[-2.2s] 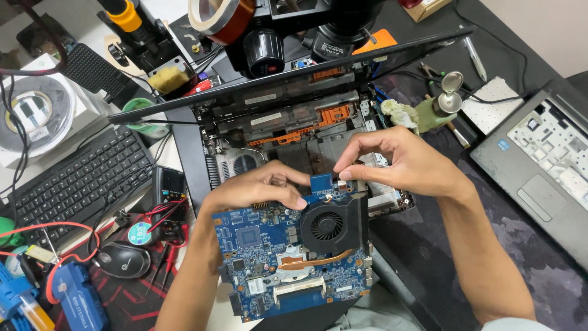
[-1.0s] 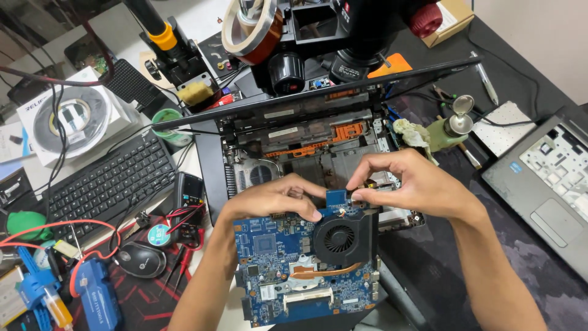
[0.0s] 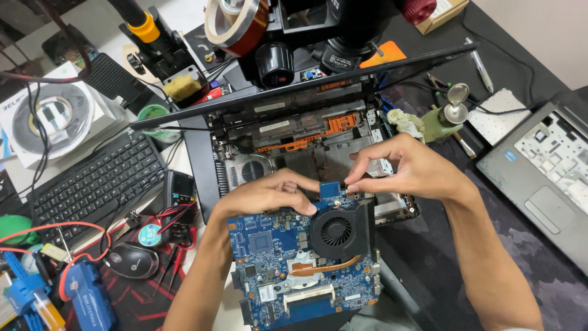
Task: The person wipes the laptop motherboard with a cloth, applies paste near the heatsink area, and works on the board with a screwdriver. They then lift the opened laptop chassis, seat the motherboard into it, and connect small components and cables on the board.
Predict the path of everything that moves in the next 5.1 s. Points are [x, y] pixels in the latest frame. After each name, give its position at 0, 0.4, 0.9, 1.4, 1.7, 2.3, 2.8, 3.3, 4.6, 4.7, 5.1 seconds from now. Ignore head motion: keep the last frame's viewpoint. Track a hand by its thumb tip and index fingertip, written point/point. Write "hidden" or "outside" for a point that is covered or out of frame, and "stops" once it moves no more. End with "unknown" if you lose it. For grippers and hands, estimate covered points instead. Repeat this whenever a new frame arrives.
blue laptop motherboard: [304, 257] [310, 258] [315, 252] [315, 255] [333, 251] [417, 219] [457, 206] [494, 284] [362, 202] [340, 200] [298, 196]
black display cable: hidden hidden hidden hidden hidden hidden [226, 161] [226, 161] [231, 157] [226, 158] [208, 152]
left hand: [312, 209]/[334, 199] [314, 212]/[334, 200] [316, 204]/[335, 193] [318, 206]/[339, 193] [322, 204]/[337, 178] [339, 205]/[349, 160] [389, 220]/[380, 169] [402, 244]/[408, 235] [236, 162]/[234, 154] [231, 157]/[227, 153] [213, 147]/[208, 145]
right hand: [356, 191]/[350, 183] [354, 188]/[348, 182] [349, 178]/[347, 176] [350, 180]/[349, 181] [361, 167]/[352, 159] [436, 187]/[410, 188] [469, 204]/[438, 235] [452, 242]/[432, 241] [413, 165]/[411, 170] [387, 164]/[384, 169] [340, 165]/[340, 167]

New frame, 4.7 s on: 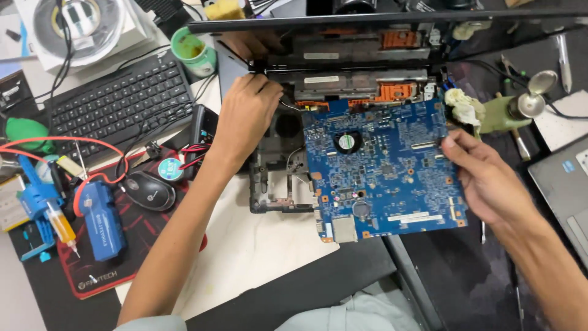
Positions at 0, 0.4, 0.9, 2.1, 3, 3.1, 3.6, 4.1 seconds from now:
blue laptop motherboard: [383, 169] [341, 155] [320, 146] [309, 150] [311, 153] [310, 149] stops
white ribbon cable: [400, 197] [400, 197] [400, 197] [400, 197] [393, 206] [393, 199] [395, 194] [387, 189]
black display cable: [278, 93] [263, 81] [262, 84] [279, 87] stops
left hand: [279, 96]/[276, 90] [264, 79]/[258, 76] [262, 79]/[256, 74] [352, 162]/[376, 150] [349, 157]/[382, 149] [350, 157]/[383, 148] [348, 159]/[378, 150] [334, 169]/[342, 132]
right hand: [450, 142]/[445, 146] [397, 131]/[396, 133] [375, 125]/[370, 127] [389, 141]/[382, 129] [387, 210]/[385, 195] [388, 210]/[388, 196] [393, 205]/[385, 184] [387, 179]/[380, 159]

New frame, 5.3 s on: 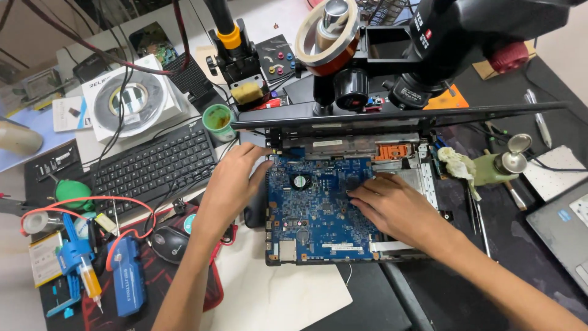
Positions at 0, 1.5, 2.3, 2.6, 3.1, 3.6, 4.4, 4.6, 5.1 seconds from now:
left hand: [271, 166]/[271, 152] [269, 163]/[272, 148] [258, 154]/[263, 148] [265, 151]/[269, 149] [269, 163]/[270, 161] [269, 192]/[289, 162] [268, 193]/[284, 162] [270, 195]/[283, 159] [266, 170]/[274, 150]
right hand: [358, 211]/[354, 197] [311, 172]/[313, 155] [309, 165]/[282, 151] [309, 164]/[286, 148] [302, 158]/[301, 148] [301, 157]/[301, 151] [309, 168]/[294, 155] [308, 169]/[294, 157] [299, 168]/[290, 153]

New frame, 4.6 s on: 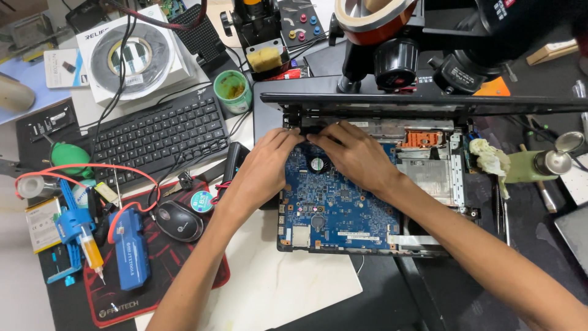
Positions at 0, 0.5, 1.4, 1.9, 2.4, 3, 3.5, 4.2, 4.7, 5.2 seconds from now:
left hand: [284, 176]/[301, 137] [280, 148]/[290, 126] [292, 134]/[290, 129] [295, 133]/[293, 131] [290, 163]/[295, 143] [292, 168]/[301, 138] [294, 168]/[303, 141] [300, 162]/[304, 139] [299, 148]/[300, 137] [304, 147]/[303, 138]
right hand: [327, 150]/[312, 136] [318, 148]/[309, 130] [323, 147]/[314, 134] [325, 152]/[312, 138] [338, 154]/[319, 138] [340, 155]/[320, 138] [343, 154]/[323, 140] [334, 156]/[322, 137] [329, 151]/[324, 141] [327, 148]/[326, 139]

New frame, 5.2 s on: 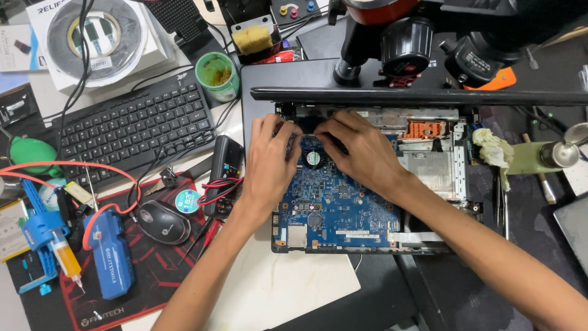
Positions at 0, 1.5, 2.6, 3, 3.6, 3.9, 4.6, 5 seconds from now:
right hand: [322, 140]/[321, 131] [327, 135]/[320, 128] [328, 143]/[320, 131] [328, 143]/[321, 135] [331, 140]/[324, 133] [331, 142]/[321, 132] [330, 144]/[324, 132] [336, 144]/[327, 131]

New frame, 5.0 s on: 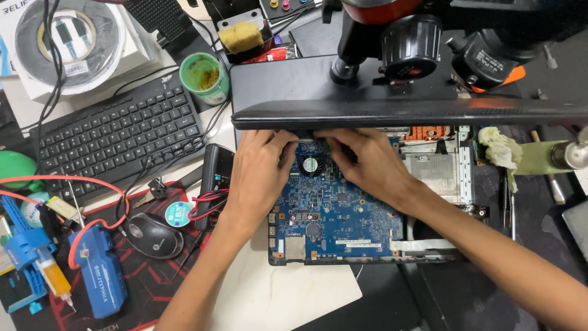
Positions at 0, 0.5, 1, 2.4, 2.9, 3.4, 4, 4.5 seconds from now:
blue-capped screwdriver: hidden hidden hidden hidden outside outside [538, 325] [583, 286]
left hand: [294, 147]/[292, 137] [293, 151]/[293, 138] [291, 150]/[292, 137] [294, 142]/[294, 129] [295, 149]/[294, 134] [396, 203]/[403, 176] [482, 245]/[497, 223] [458, 243]/[463, 217]
right hand: [332, 146]/[322, 133] [337, 152]/[320, 132] [336, 149]/[315, 136] [314, 143]/[312, 132] [339, 173]/[327, 149] [581, 228]/[578, 223] [533, 289]/[551, 275] [587, 257]/outside

